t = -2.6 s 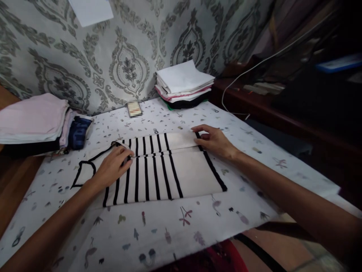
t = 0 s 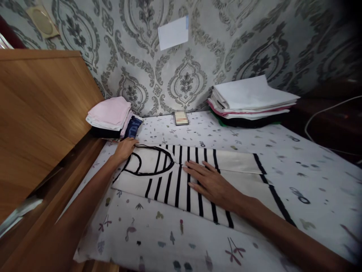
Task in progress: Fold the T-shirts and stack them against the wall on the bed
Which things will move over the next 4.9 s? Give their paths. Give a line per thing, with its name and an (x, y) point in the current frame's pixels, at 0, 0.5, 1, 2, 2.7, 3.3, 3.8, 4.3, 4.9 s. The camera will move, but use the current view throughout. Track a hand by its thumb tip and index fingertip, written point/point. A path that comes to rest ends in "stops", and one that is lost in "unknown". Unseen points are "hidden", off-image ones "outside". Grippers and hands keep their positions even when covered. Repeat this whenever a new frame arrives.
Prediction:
left hand: (133, 144)/(139, 143) (147, 153)/(147, 144) (156, 151)/(158, 141) (171, 165)/(168, 168) (134, 174)/(130, 175) (132, 177)/(130, 173) (141, 171)/(138, 169) (173, 158)/(174, 160) (170, 157)/(171, 155)
right hand: (189, 183)/(180, 169) (190, 184)/(181, 170) (190, 184)/(181, 171) (221, 177)/(215, 174) (264, 188)/(269, 188) (283, 214)/(271, 197) (283, 201)/(276, 188) (274, 175)/(262, 175) (278, 186)/(265, 183)

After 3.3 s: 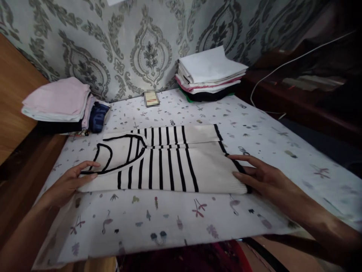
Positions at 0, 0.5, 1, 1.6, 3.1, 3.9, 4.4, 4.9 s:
left hand: (100, 170)/(100, 166) (109, 162)/(108, 160) (143, 142)/(146, 143) (138, 141)/(141, 138) (106, 136)/(105, 133) (134, 143)/(137, 133) (119, 137)/(123, 137) (113, 140)/(119, 140)
right hand: (230, 169)/(225, 157) (232, 158)/(228, 148) (227, 138)/(219, 140) (229, 147)/(221, 147) (146, 160)/(142, 147) (147, 159)/(140, 150) stops

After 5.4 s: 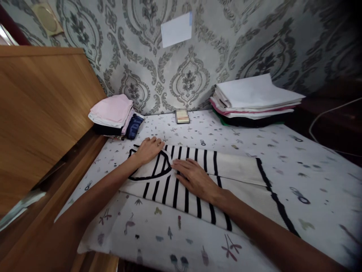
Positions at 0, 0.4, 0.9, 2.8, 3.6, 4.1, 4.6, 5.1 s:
left hand: (158, 147)/(161, 146) (148, 145)/(150, 145) (157, 153)/(157, 142) (124, 178)/(121, 173) (118, 183)/(117, 178) (173, 164)/(174, 167) (174, 165)/(173, 168) (170, 159)/(163, 146)
right hand: (177, 173)/(169, 168) (178, 174)/(170, 168) (177, 174)/(169, 168) (285, 233)/(308, 253) unknown

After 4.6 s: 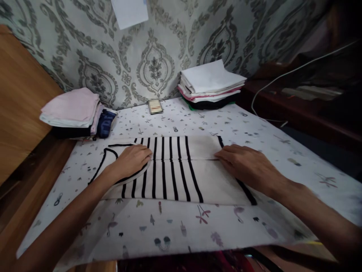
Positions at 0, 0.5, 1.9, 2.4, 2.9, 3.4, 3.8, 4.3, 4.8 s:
cream top with black stripes: (164, 167) (164, 167) (161, 168) (160, 168) (159, 169) (179, 172) (191, 170) stops
left hand: (150, 156)/(150, 159) (146, 150)/(139, 139) (110, 143)/(107, 145) (110, 143)/(108, 146) (110, 143)/(108, 142) (155, 122)/(153, 121) (183, 140)/(180, 140) (175, 140)/(179, 134) (164, 177)/(165, 162)
right hand: (225, 157)/(219, 160) (164, 174)/(157, 161) (85, 206)/(76, 202) (86, 192)/(88, 191) (89, 191)/(86, 183) (163, 191)/(150, 161) (186, 200)/(170, 177) (181, 195)/(174, 171) (184, 196)/(178, 172)

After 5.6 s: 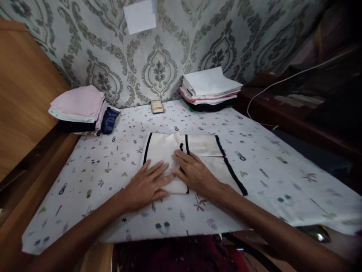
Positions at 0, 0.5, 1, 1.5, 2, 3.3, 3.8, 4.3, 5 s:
cream top with black stripes: (187, 163) (182, 163) (183, 164) (182, 163) (182, 164) (185, 164) (186, 164) (187, 164) (201, 157)
left hand: (166, 193)/(173, 177) (151, 134)/(153, 133) (141, 145)/(143, 145) (130, 202)/(144, 190) (123, 206)/(134, 191) (151, 136)/(150, 137) (152, 135)/(149, 134) (140, 137)/(138, 142) (223, 141)/(216, 142)
right hand: (173, 168)/(170, 157) (169, 147)/(168, 136) (170, 147)/(169, 136) (152, 185)/(143, 182) (147, 187)/(142, 175) (159, 154)/(164, 140) (159, 154)/(162, 141) (163, 148)/(164, 140) (226, 130)/(195, 135)

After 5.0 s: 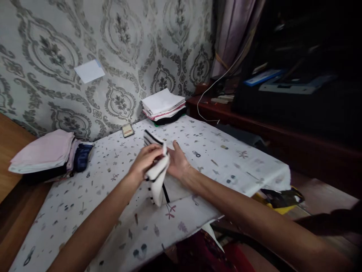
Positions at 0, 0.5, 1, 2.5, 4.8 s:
cream top with black stripes: (159, 168) (178, 163) (178, 165) (178, 173) (160, 100)
left hand: (164, 151)/(163, 152) (187, 173)/(188, 164) (187, 200)/(181, 184) (160, 183)/(156, 177) (152, 107)/(146, 105)
right hand: (173, 140)/(154, 149) (183, 136)/(165, 148) unknown

